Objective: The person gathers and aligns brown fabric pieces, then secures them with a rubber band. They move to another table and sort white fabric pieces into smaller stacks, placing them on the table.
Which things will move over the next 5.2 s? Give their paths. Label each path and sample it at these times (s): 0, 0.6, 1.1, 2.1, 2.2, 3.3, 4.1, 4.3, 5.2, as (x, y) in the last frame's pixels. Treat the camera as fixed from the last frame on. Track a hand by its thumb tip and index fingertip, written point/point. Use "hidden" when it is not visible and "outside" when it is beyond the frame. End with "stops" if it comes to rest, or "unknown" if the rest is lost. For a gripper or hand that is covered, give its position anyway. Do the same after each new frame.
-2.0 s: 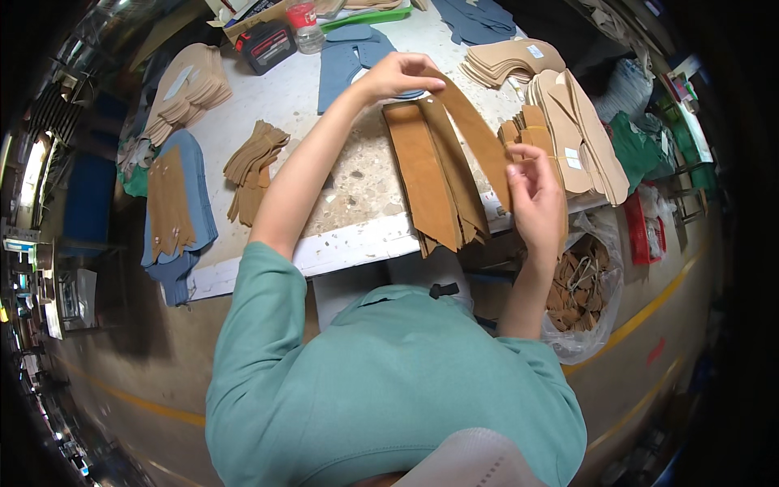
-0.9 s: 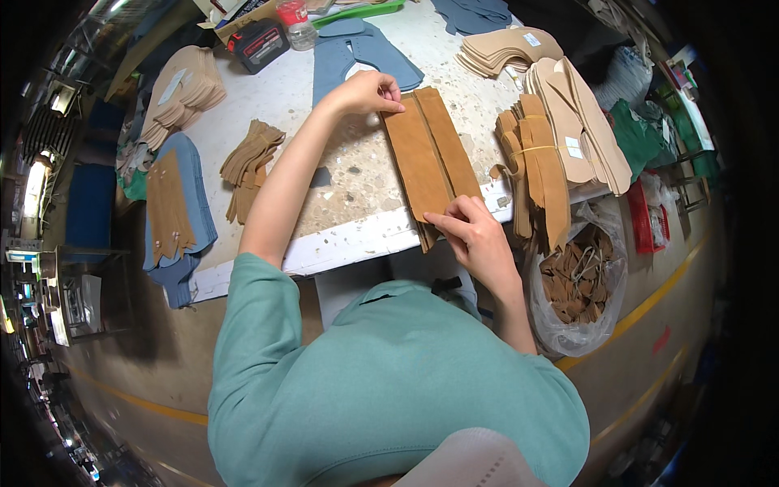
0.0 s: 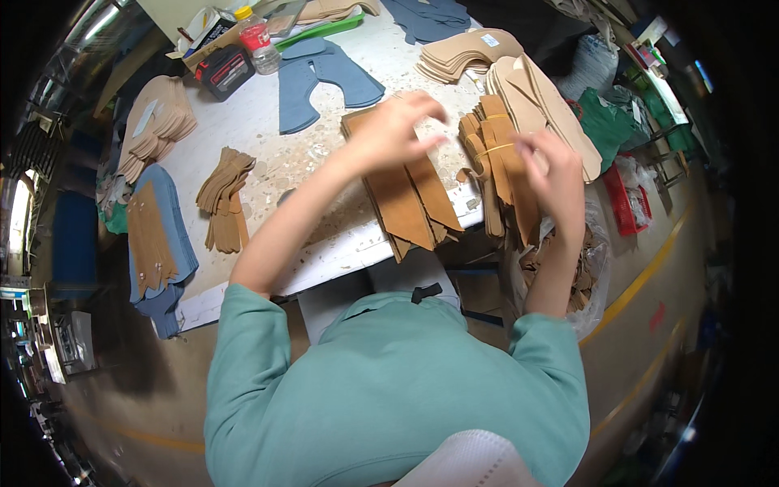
banded bundle of wide brown fabric strips: (503, 168) (507, 171) (506, 167) (490, 197) (491, 188) (496, 157) (483, 141) (472, 137) (492, 155)
yellow rubber band: hidden hidden hidden hidden hidden (525, 116) (566, 148) (544, 149) (533, 247)
left hand: (440, 141)/(440, 120) (484, 224)/(520, 174) (483, 233)/(518, 184) (500, 164)/(473, 141) (493, 161)/(477, 147) (489, 143)/(491, 142) (421, 79)/(479, 91) (409, 67)/(495, 80) (484, 97)/(486, 102)
right hand: (518, 150)/(510, 139) (503, 113)/(510, 119) outside (444, 111)/(460, 102) (467, 102)/(470, 94) (543, 119)/(542, 125) (547, 119)/(541, 118) (534, 124)/(515, 115) (541, 207)/(503, 209)

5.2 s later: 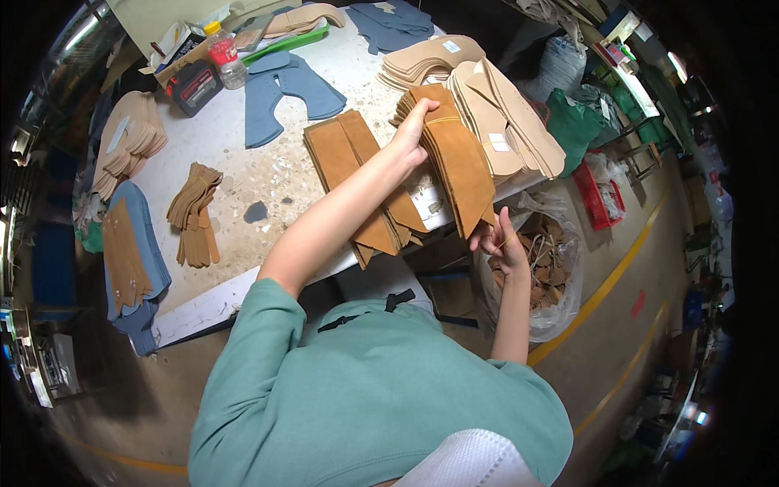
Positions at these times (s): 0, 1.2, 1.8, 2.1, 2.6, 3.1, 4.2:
stack of wide brown fabric strips: (351, 164) (351, 164) (351, 164) (351, 164) (350, 186) stops
single brown fabric strip: (364, 141) (364, 141) (364, 141) (364, 141) (364, 141) (364, 141) (374, 162)
yellow rubber band: (499, 246) (304, 222) (289, 243) (283, 252) (403, 175) (382, 216) hidden
left hand: (443, 102)/(446, 107) (207, 108)/(204, 109) (178, 29)/(168, 26) (237, 68)/(241, 60) (329, 135)/(319, 123) (329, 132)/(320, 130) (375, 125)/(369, 116)
right hand: (505, 206)/(467, 211) (293, 242)/(284, 235) (279, 274)/(272, 268) (275, 273)/(266, 265) (378, 203)/(378, 181) (371, 246)/(365, 214) (384, 209)/(409, 204)

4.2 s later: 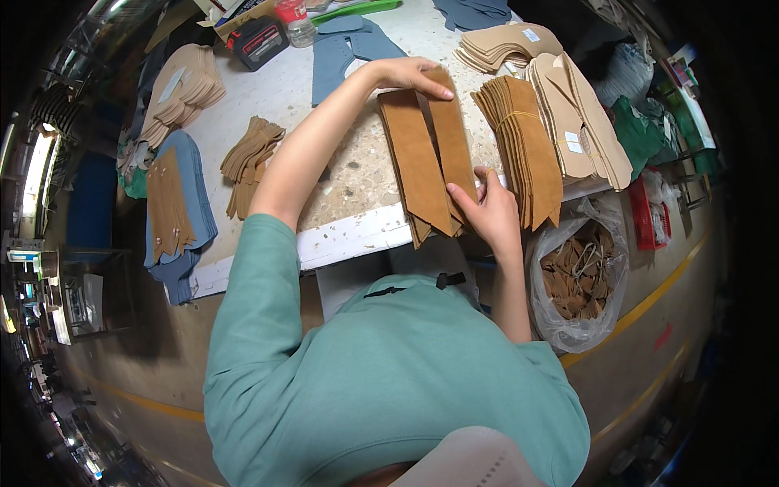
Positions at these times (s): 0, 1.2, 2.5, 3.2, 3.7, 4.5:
stack of wide brown fabric strips: (428, 161) (417, 188) stops
bundle of narrow brown fabric strips: (250, 162) (250, 162) (328, 106) (301, 97) (337, 113) (371, 108)
single brown fabric strip: (452, 140) (422, 152) hidden hidden hidden hidden
yellow rubber band: hidden hidden (397, 42) (447, 43) (431, 47) (407, 53)
left hand: (452, 101)/(444, 92) (284, 91)/(268, 92) (313, 118)/(313, 80) (335, 100)/(335, 78) (392, 133)/(361, 98) (411, 144)/(404, 107)
right hand: (451, 189)/(476, 188) (473, 192)/(473, 169) (364, 96)/(363, 56) (417, 121)/(398, 62) (388, 132)/(377, 53) (379, 125)/(349, 49)

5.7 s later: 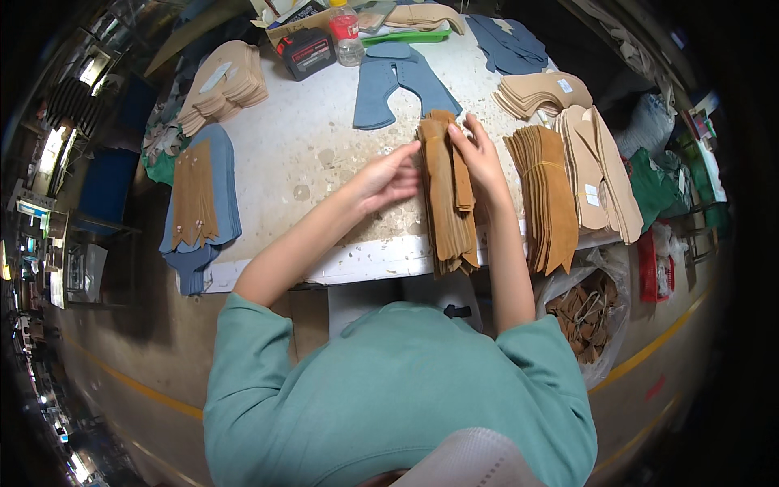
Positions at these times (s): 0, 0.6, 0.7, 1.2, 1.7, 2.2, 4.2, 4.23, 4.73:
stack of wide brown fabric strips: (453, 219) (453, 217) (453, 214) (455, 209) (451, 203) (448, 192) (442, 208) (441, 209) (437, 199)
bundle of narrow brown fabric strips: (446, 168) (435, 175) (441, 172) (450, 179) (443, 179) (453, 182) (422, 194) (423, 196) (430, 193)
left hand: (417, 142)/(417, 157) (429, 156)/(422, 136) (428, 168)/(430, 133) (447, 149)/(440, 142) (439, 149)/(427, 155) (449, 156)/(433, 147) (449, 150)/(443, 162) (450, 152)/(441, 163) (448, 154)/(431, 170)
right hand: (449, 125)/(456, 116) (461, 139)/(443, 137) (461, 139)/(442, 136) (464, 138)/(438, 141) (460, 139)/(440, 135) (471, 149)/(455, 120) (449, 254)/(452, 227) (449, 254)/(454, 226) (457, 160)/(449, 149)

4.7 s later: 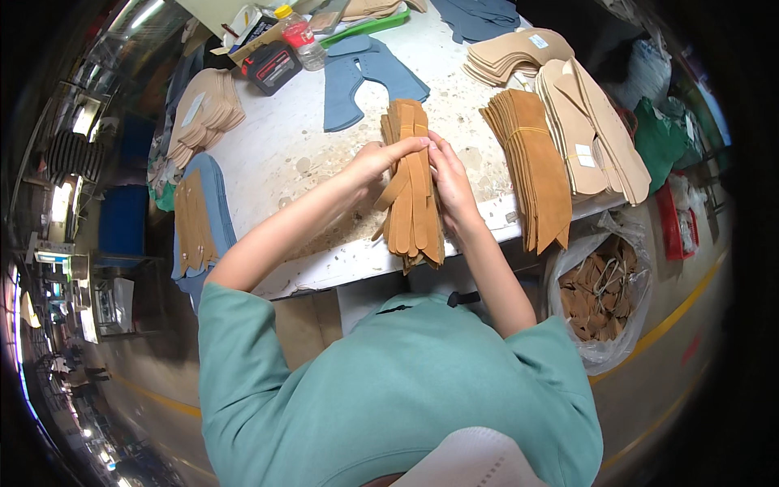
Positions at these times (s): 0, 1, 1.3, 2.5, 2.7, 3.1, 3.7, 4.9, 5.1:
stack of wide brown fabric strips: (414, 189) (379, 183) (404, 208) (346, 205) (372, 253) (360, 236) (417, 180) (501, 168) (501, 168)
bundle of narrow brown fabric strips: (410, 183) (338, 187) (366, 216) (287, 228) (336, 255) (346, 243) (391, 165) (492, 162) (492, 162)
yellow rubber band: hidden hidden (446, 189) (364, 216) (361, 274) (340, 205) (382, 96) hidden hidden
left hand: (419, 140)/(409, 158) (335, 183)/(388, 143) (356, 228)/(401, 177) (252, 259)/(324, 169) (327, 275)/(384, 224) (346, 200)/(378, 201) (381, 107)/(410, 107) (528, 242)/(497, 176) (527, 234)/(489, 172)
right hand: (430, 144)/(424, 134) (453, 126)/(440, 122) (426, 168)/(389, 146) (446, 179)/(372, 158) (438, 227)/(360, 135) (372, 218)/(374, 206) (472, 222)/(420, 231) (419, 250)/(428, 219) (415, 241)/(434, 209)

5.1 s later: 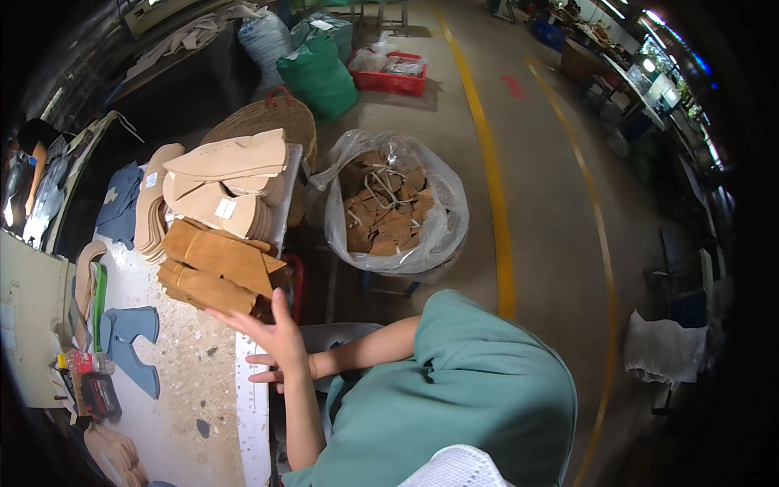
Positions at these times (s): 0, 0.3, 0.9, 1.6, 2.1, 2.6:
left hand: (269, 297)/(211, 308) (244, 368)/(228, 348) (316, 399)/(297, 408) (354, 421)/(342, 420) outside outside
right hand: (270, 376)/(249, 348) (271, 390)/(253, 373) (299, 412)/(275, 417) (264, 396)/(232, 388) (258, 385)/(226, 378) (245, 386)/(230, 374)

